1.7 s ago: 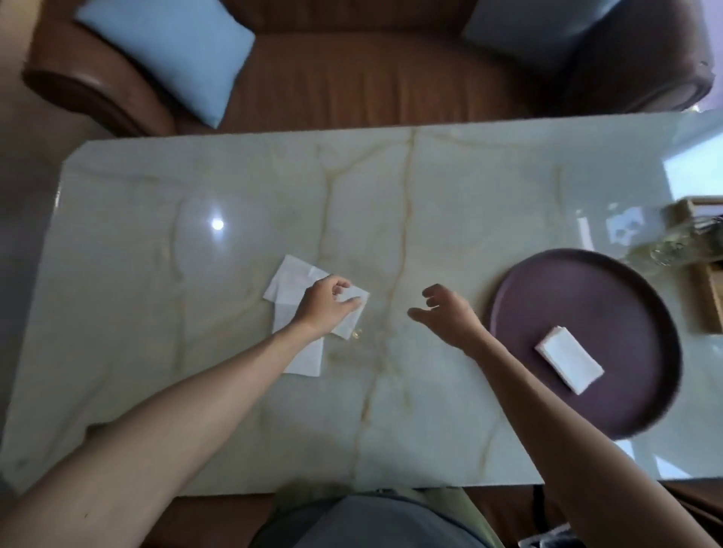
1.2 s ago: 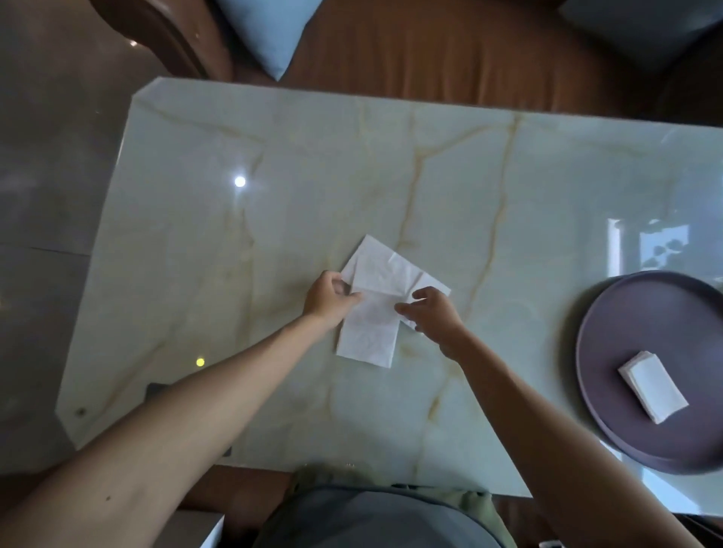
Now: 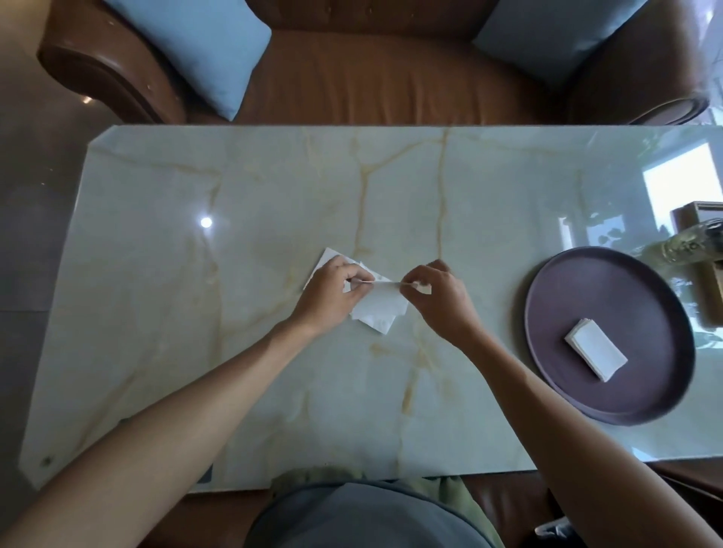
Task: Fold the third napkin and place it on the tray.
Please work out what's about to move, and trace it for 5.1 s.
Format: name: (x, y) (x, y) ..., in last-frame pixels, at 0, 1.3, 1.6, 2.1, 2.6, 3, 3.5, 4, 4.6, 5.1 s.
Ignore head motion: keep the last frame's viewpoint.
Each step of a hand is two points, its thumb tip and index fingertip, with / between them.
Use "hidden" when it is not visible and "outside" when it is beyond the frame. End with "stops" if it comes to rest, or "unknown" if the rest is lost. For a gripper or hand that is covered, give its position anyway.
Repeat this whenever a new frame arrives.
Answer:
white paper napkin: (383, 296) (384, 290) (399, 297) (437, 318) (477, 316) (530, 318) (600, 347) stops
left hand: (369, 284)/(371, 281) (361, 292)/(377, 282) (377, 300)/(393, 290) (426, 288)/(424, 295) (475, 281)/(471, 290) (531, 290)/(523, 297) (583, 332)/(581, 326) (588, 331)/(588, 330) (573, 319)/(575, 310) (494, 288)/(484, 281)
right hand: (405, 287)/(403, 288) (419, 301)/(408, 305) (434, 290)/(437, 300) (448, 300)/(448, 301) (482, 296)/(492, 308) (571, 349)/(556, 326) (612, 361)/(602, 358) (622, 371)/(614, 381) (633, 382)/(630, 394) (574, 311)/(580, 322)

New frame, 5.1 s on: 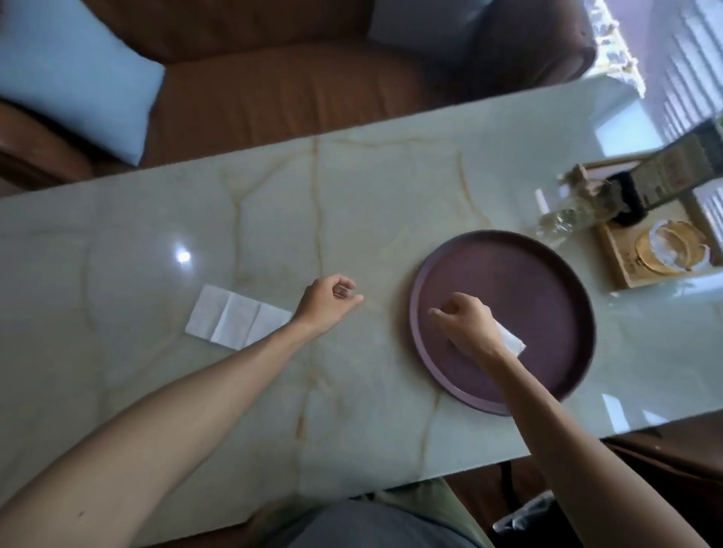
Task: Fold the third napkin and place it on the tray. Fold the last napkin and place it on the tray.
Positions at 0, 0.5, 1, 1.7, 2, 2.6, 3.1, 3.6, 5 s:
white paper napkin: (238, 322) (238, 322) (237, 331) (233, 350) (207, 330) (226, 313) (251, 316) (259, 328) (486, 343)
left hand: (362, 299)/(353, 292) (226, 328)/(208, 315) (221, 345)/(213, 329) (203, 343)/(204, 341) (176, 310)/(181, 314) (181, 289)/(189, 282) (233, 342)/(233, 302) (227, 327)/(239, 330) (475, 328)/(478, 329)
right hand: (435, 311)/(444, 321) (258, 317)/(271, 283) (232, 323)/(246, 304) (225, 326)/(222, 315) (205, 306)/(214, 314) (237, 302)/(237, 305) (243, 324)/(255, 293) (268, 323)/(267, 327) (505, 351)/(496, 357)

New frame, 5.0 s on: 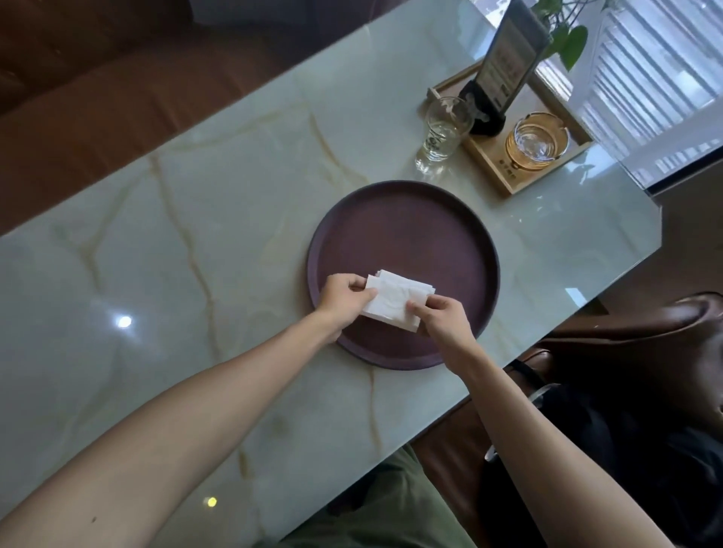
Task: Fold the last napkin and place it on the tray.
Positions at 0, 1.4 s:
left hand: (375, 294)/(377, 293) (380, 317)/(374, 254)
right hand: (410, 304)/(407, 313) (418, 308)/(437, 287)

